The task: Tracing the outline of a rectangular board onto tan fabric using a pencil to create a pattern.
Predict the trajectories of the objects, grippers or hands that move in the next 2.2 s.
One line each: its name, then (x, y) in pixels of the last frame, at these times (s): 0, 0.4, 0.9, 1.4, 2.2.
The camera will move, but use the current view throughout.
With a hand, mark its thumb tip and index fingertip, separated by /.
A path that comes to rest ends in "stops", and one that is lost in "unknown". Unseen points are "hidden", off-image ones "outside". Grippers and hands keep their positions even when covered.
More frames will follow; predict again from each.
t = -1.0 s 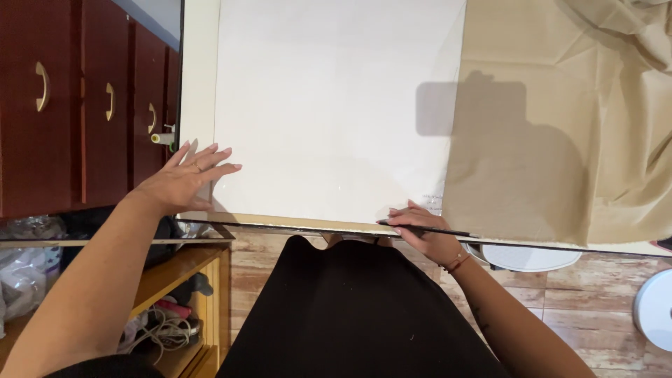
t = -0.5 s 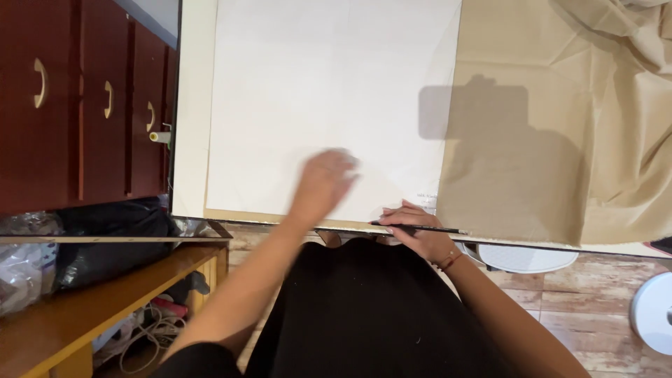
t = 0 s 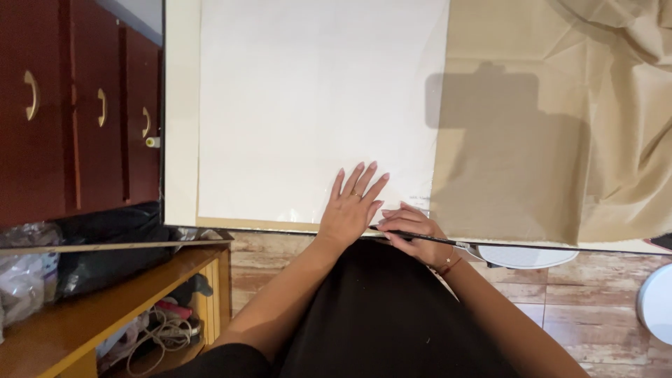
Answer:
black pencil: (420, 236) (460, 241) (495, 244) (475, 238) (474, 238)
left hand: (381, 201)/(388, 175) (388, 209)/(388, 174) (389, 209)/(389, 174) (390, 209)/(388, 173) (401, 200)/(422, 160)
right hand: (384, 233)/(382, 229) (423, 236)/(420, 231) (449, 234)/(445, 228) (436, 232)/(430, 227) (438, 228)/(429, 224)

